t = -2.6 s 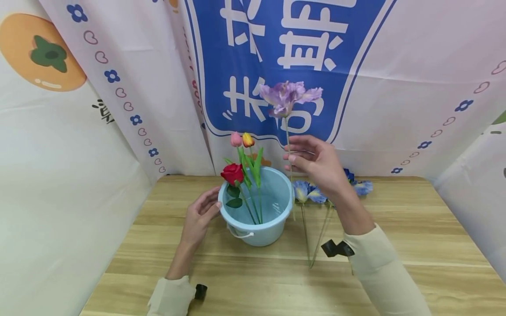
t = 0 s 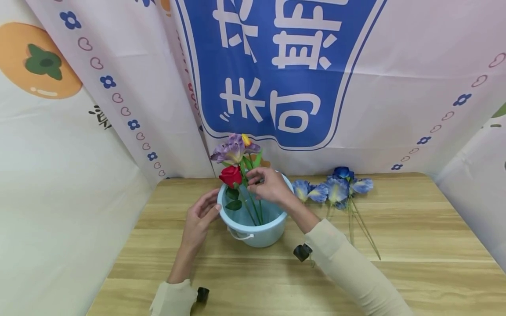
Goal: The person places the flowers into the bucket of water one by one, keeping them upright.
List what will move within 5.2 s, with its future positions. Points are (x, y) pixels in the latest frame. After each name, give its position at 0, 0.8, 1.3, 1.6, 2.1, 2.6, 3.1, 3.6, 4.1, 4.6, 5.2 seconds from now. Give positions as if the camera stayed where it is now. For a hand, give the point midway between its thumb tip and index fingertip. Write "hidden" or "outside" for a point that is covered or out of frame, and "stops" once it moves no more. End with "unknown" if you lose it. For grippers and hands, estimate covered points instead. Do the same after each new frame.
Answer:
blue iris flower: (337, 190) (337, 190) (337, 190) (337, 190) (337, 190) (336, 191) (334, 187) (333, 182) (339, 173) (342, 158) (323, 120)
right hand: (240, 183) (276, 171) (313, 176) (323, 187) (326, 202) (324, 210) (321, 208) (324, 204) (329, 197) (330, 185) (307, 153)

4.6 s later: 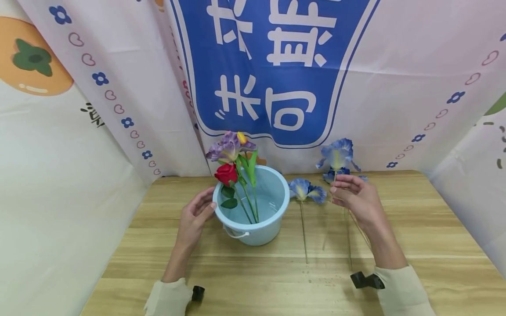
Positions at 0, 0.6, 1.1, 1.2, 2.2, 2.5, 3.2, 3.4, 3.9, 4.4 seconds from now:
blue iris flower: (338, 156) (318, 118) (290, 106) (282, 109) (261, 134) (257, 138) (263, 149) stops
right hand: (326, 183) (303, 151) (278, 139) (274, 142) (258, 161) (256, 165) (265, 167) (272, 168) (299, 171) (308, 182)

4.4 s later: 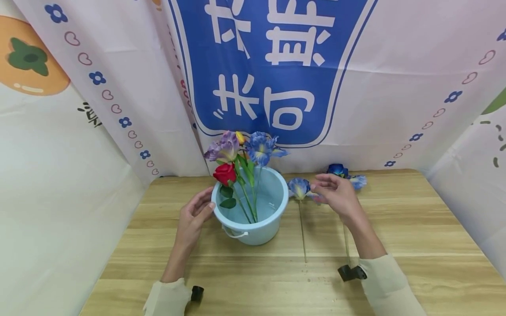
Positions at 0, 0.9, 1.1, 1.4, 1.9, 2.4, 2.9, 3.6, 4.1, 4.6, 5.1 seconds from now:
blue iris flower: (301, 190) (301, 190) (301, 190) (299, 190) (303, 182) (310, 160) (309, 145) (296, 124) (278, 110) (253, 110) (245, 126)
right hand: (306, 182) (298, 208) (295, 211) (293, 212) (300, 203) (306, 186) (303, 175) (287, 155) (270, 144) (249, 143) (241, 154)

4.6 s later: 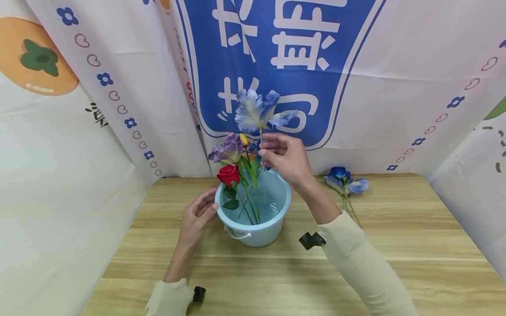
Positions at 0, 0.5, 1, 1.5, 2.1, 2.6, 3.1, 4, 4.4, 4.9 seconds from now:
blue iris flower: (259, 112) (250, 128) (247, 143) (246, 148) stops
right hand: (253, 145) (245, 156) (243, 168) (244, 174) (243, 174) (253, 174) (284, 173) (341, 183) (346, 192) (346, 202)

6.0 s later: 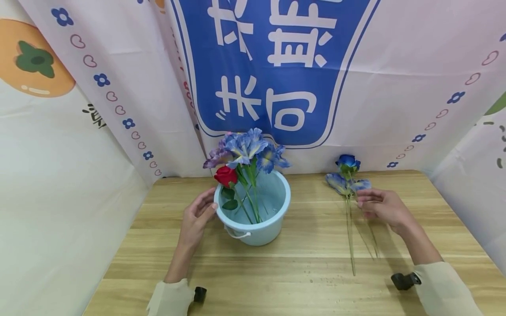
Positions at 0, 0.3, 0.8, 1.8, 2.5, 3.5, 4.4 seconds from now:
blue rose: (348, 164) (352, 155) (344, 137) (321, 102) (294, 96) (267, 114) (218, 140)
right hand: (349, 198) (350, 192) (339, 179) (303, 153) (279, 146) (259, 161) (231, 182)

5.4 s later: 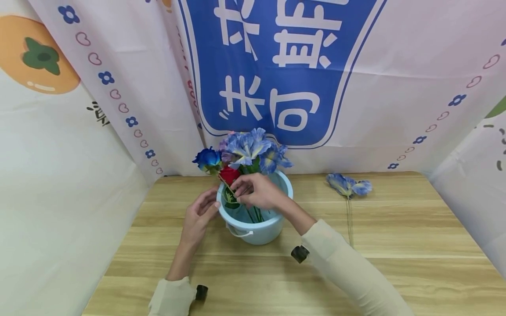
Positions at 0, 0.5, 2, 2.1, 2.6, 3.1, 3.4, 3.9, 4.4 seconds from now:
blue rose: (208, 161) (207, 179) stops
right hand: (228, 196) (226, 197) (308, 181) (317, 182) (341, 192) (346, 201) (345, 207) stops

